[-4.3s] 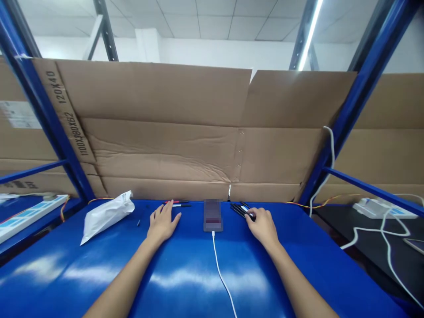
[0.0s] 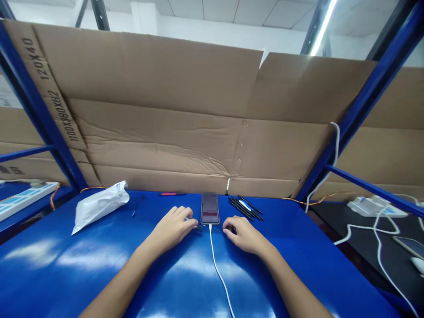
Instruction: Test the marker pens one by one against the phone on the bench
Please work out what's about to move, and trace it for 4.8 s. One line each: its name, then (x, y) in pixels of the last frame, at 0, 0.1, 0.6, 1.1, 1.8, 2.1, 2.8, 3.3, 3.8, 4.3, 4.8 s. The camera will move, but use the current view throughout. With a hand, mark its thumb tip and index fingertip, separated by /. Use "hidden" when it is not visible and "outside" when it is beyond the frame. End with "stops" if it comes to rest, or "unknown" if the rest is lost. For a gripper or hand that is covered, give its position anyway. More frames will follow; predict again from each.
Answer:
white pen barrel: hidden hidden hidden (200, 221) (216, 220) (217, 217) (213, 222) (230, 213) (214, 219) stops
thin pen refill: (202, 226) (204, 226) (205, 225) hidden hidden hidden (194, 227) (196, 218) (197, 211) (199, 214) (199, 215)
left hand: (195, 223)/(196, 225) (195, 224)/(197, 225) (196, 222)/(196, 221) (196, 218)/(198, 219) (202, 222)/(203, 224) (199, 218)/(199, 223) (188, 208)/(177, 224) (195, 212)/(196, 211) (195, 212)/(198, 206) (196, 214)/(200, 209) (197, 216)/(202, 212)
right hand: (226, 230)/(224, 232) (225, 233)/(220, 232) (220, 227)/(217, 227) (218, 242)/(220, 240) (225, 218)/(223, 225) (227, 215)/(225, 223) (216, 233)/(217, 236) (225, 219)/(225, 222) (221, 228)/(219, 229) (222, 229)/(216, 226) (221, 228)/(216, 228)

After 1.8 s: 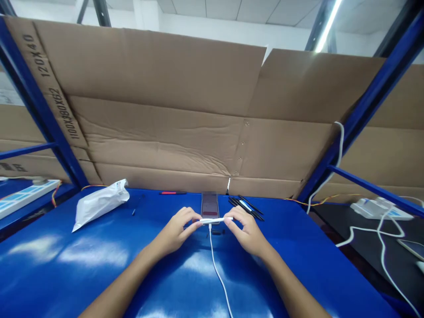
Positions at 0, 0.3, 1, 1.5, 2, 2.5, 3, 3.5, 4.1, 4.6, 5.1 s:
white pen barrel: (215, 220) (217, 217) (213, 222) (230, 213) (214, 219) (212, 221) (212, 221) (212, 220) (212, 237) (207, 253) (207, 253)
thin pen refill: hidden hidden (193, 227) (195, 218) (197, 211) (199, 213) (199, 214) (198, 214) hidden hidden hidden
left hand: (201, 222)/(203, 224) (198, 218)/(199, 223) (187, 207)/(177, 224) (195, 212)/(196, 211) (194, 211)/(198, 206) (196, 214)/(200, 209) (197, 215)/(202, 212) (197, 214)/(200, 209) (201, 245)/(204, 244) (204, 233)/(208, 233) (204, 236)/(208, 236)
right hand: (225, 218)/(223, 225) (227, 215)/(225, 223) (215, 233)/(216, 236) (225, 219)/(225, 223) (221, 228)/(219, 229) (221, 229)/(216, 226) (221, 228)/(215, 228) (221, 228)/(218, 230) (221, 239)/(219, 237) (225, 234)/(223, 236) (221, 242)/(219, 244)

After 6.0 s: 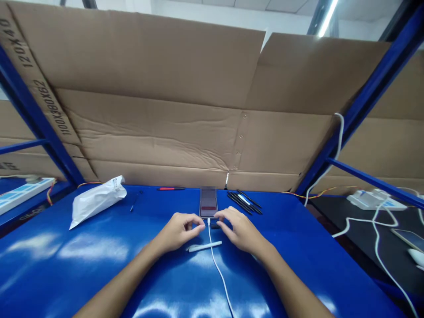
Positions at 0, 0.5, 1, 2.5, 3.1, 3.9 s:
small black pen plunger: hidden (208, 227) (208, 230) (201, 233) stops
left hand: (203, 227)/(203, 229) (206, 230)/(209, 230) (208, 231)/(203, 227) (198, 226)/(201, 225) (188, 217)/(188, 221) (195, 222)/(195, 225)
right hand: (219, 223)/(214, 221) (214, 229)/(210, 229) (212, 230)/(209, 233) (219, 228)/(218, 228) (219, 223)/(217, 224) (217, 224)/(215, 224)

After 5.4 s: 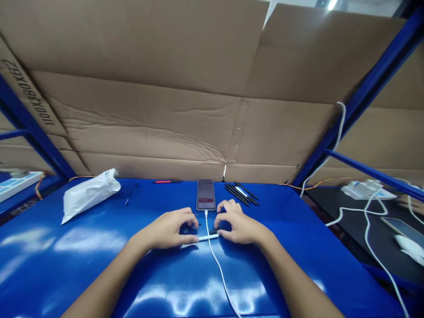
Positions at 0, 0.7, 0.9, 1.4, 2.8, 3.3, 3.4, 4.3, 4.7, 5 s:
white pen barrel: (203, 238) (199, 216) (200, 216) (199, 216) (195, 234) (195, 234) (195, 234) (195, 235) (195, 220) (195, 212)
black pen grip: (215, 232) (217, 214) (220, 215) (215, 216) (208, 230) (208, 230) (208, 230) (208, 231) (208, 221) (206, 211)
small black pen plunger: (199, 224) (199, 224) (199, 224) (199, 224) (199, 225) (206, 215) (205, 215) hidden hidden hidden
left hand: (197, 240)/(197, 230) (195, 218)/(196, 221) (194, 217)/(196, 220) (193, 215)/(196, 220) (197, 223)/(198, 225) (204, 216)/(206, 219) (205, 215)/(206, 219) (199, 247)/(201, 230) (198, 220)/(198, 220) (196, 213)/(196, 214)
right hand: (219, 233)/(217, 231) (223, 215)/(221, 216) (224, 215)/(220, 214) (221, 218)/(216, 216) (214, 215)/(213, 219) (207, 218)/(205, 217) (207, 216)/(205, 216) (220, 202)/(215, 201) (219, 207)/(213, 207) (218, 210)/(211, 206)

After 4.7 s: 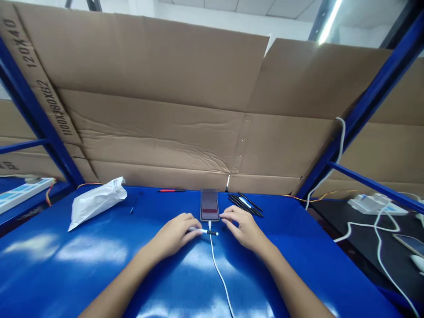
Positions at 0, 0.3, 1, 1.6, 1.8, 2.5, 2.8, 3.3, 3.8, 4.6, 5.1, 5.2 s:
white pen barrel: (199, 231) (199, 223) (199, 224) (200, 220) (199, 219) (188, 217) (185, 221) (199, 225) (195, 220) (190, 217) (193, 219) (199, 222)
black pen grip: (212, 232) (210, 222) (211, 223) (211, 218) (209, 216) (198, 218) (196, 224) (210, 227) (207, 220) (202, 217) (204, 220) (208, 223)
left hand: (201, 231)/(201, 232) (200, 224)/(199, 224) (201, 224)/(200, 225) (197, 219)/(200, 226) (196, 217)/(198, 226) (191, 224)/(191, 221) (188, 222)/(188, 226) (202, 227)/(200, 231) (203, 226)/(197, 227) (197, 217)/(191, 223) (198, 219)/(196, 224) (199, 222)/(202, 226)
right hand: (223, 218)/(217, 218) (222, 221)/(215, 216) (222, 224)/(214, 218) (222, 222)/(214, 212) (221, 218)/(216, 216) (223, 217)/(216, 215) (223, 218)/(216, 216) (213, 231)/(207, 229) (218, 225)/(216, 229) (226, 217)/(225, 222) (222, 220)/(220, 224) (218, 224)/(215, 222)

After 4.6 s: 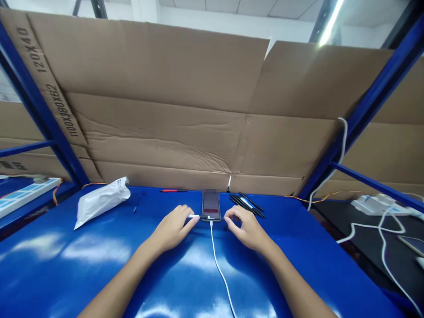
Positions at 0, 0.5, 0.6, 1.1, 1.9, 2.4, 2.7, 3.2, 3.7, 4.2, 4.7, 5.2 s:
white pen barrel: (193, 216) (195, 219) (201, 222) (202, 220) (203, 221) (204, 223) (203, 221) (202, 221) (202, 220) (203, 222) (206, 227) (206, 225)
black pen grip: (204, 217) (206, 220) (210, 223) (210, 220) (211, 221) (213, 224) (212, 221) (209, 220) (210, 219) (211, 222) (215, 227) (215, 224)
left hand: (199, 217)/(194, 223) (200, 219)/(198, 224) (201, 222)/(204, 226) (201, 221)/(207, 223) (202, 223)/(207, 223) (204, 224)/(209, 225) (203, 223)/(208, 223) (201, 222)/(206, 222) (201, 222)/(206, 222) (202, 224)/(207, 224) (205, 229)/(210, 229) (206, 227)/(212, 227)
right hand: (228, 218)/(227, 222) (224, 220)/(222, 224) (220, 224)/(217, 222) (223, 222)/(221, 224) (221, 223)/(219, 225) (220, 225)/(218, 227) (222, 225)/(221, 223) (227, 225)/(222, 227) (224, 220)/(220, 219) (222, 222)/(218, 221) (220, 218)/(225, 236) (221, 219)/(221, 230)

